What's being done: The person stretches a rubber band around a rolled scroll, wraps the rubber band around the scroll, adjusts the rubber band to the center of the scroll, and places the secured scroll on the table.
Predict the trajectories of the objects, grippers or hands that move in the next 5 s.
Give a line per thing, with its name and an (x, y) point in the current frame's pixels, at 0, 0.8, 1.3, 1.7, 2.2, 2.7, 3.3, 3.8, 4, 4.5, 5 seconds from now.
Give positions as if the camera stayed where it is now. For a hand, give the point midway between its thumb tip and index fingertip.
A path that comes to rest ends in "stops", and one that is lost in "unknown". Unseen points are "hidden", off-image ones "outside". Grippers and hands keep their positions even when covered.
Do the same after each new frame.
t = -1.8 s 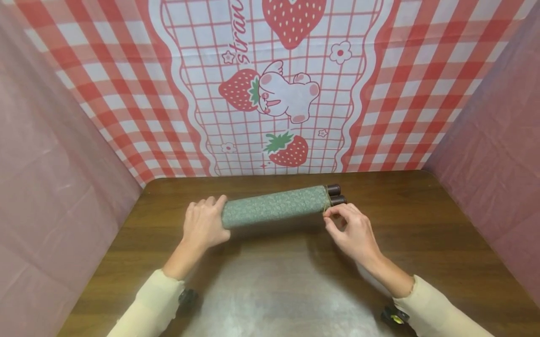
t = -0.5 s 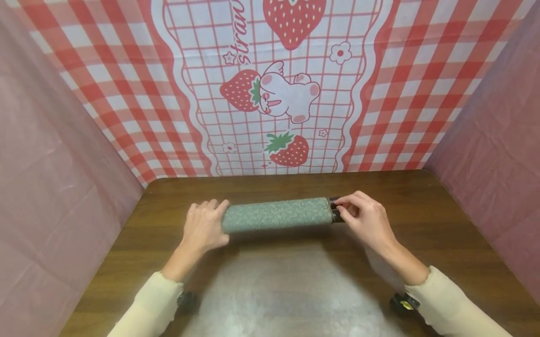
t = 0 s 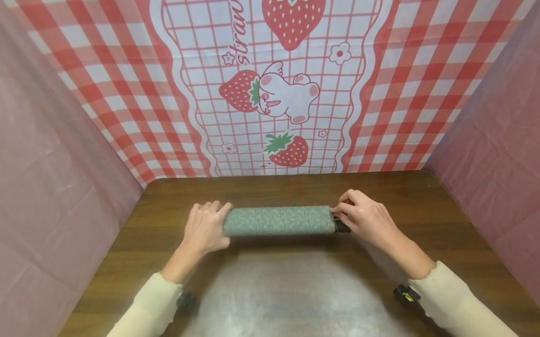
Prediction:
green patterned rolled scroll: (276, 220) (278, 225) (281, 229) (283, 231) (280, 229) (278, 223) (274, 216) (275, 216) (275, 217) (274, 215) (273, 213)
thin tan rubber band: (332, 218) (338, 225) (341, 232) (344, 237) (340, 231) (337, 223) (330, 210) (331, 212) (331, 213) (331, 208) (328, 206)

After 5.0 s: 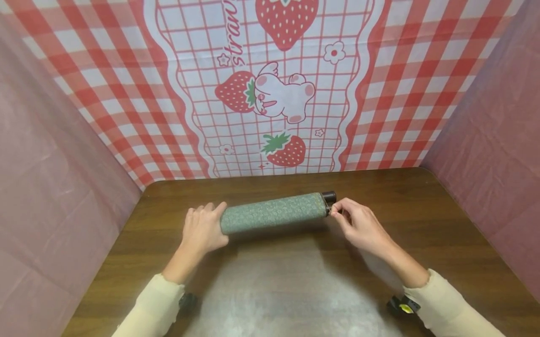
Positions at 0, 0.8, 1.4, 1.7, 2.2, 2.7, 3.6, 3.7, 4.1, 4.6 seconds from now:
green patterned rolled scroll: (271, 213) (270, 210) (275, 210) (273, 212) (272, 212) (271, 218) (275, 227) stops
thin tan rubber band: (326, 205) (324, 203) (326, 202) (326, 204) (326, 204) (326, 213) (329, 226) (330, 227) (331, 230) (332, 231)
right hand: (336, 215) (333, 219) (325, 218) (328, 215) (330, 215) (336, 210) (336, 219) (336, 220) (341, 224) (339, 219)

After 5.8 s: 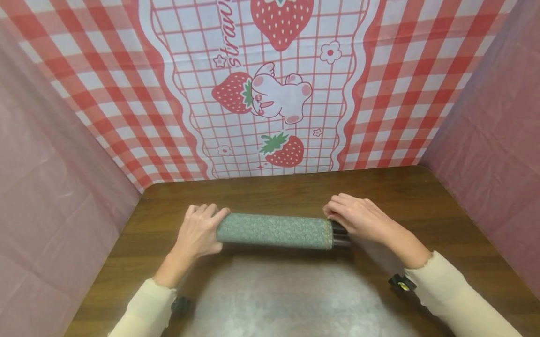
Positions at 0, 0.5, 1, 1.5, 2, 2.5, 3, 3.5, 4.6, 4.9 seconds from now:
green patterned rolled scroll: (273, 230) (273, 229) (269, 220) (271, 220) (271, 218) (272, 216) (274, 212) (273, 214) (271, 209) (271, 208)
thin tan rubber band: (330, 232) (329, 230) (323, 215) (326, 214) (328, 213) (330, 211) (330, 203) (328, 202) (323, 187) (325, 185)
left hand: (228, 221) (229, 221) (225, 221) (228, 224) (238, 223) (240, 218) (242, 219) stops
right hand: (332, 216) (336, 215) (333, 215) (333, 216) (334, 215) (336, 213) (341, 205) (341, 201) (339, 198) (335, 194)

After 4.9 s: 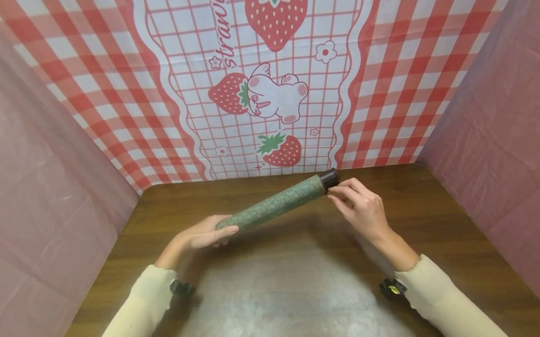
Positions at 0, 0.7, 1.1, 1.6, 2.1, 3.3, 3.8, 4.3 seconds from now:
thin tan rubber band: (322, 184) (321, 184) (321, 183) (321, 187) (314, 179) (317, 185) (319, 189) (317, 197)
left hand: (243, 220) (245, 223) (243, 223) (244, 223) (240, 220) (237, 217) (233, 214) (232, 216)
right hand: (332, 193) (336, 192) (335, 196) (330, 201) (332, 203) (340, 205) stops

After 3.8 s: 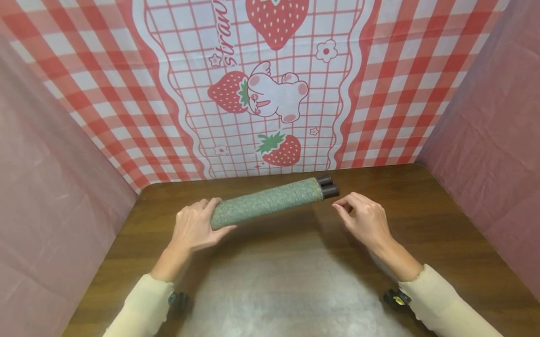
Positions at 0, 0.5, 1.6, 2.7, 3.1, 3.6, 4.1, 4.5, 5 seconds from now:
green patterned rolled scroll: (266, 202) (264, 207) (281, 216) (281, 220) (282, 221) (282, 223) (282, 223) stops
thin tan rubber band: (319, 189) (316, 197) (338, 210) (339, 217) (340, 217) (339, 219) stops
left hand: (232, 214) (231, 216) (246, 220) (235, 223) (237, 224) stops
right hand: (340, 205) (341, 205) (341, 212) (335, 219) (333, 218) (333, 220) (338, 219) stops

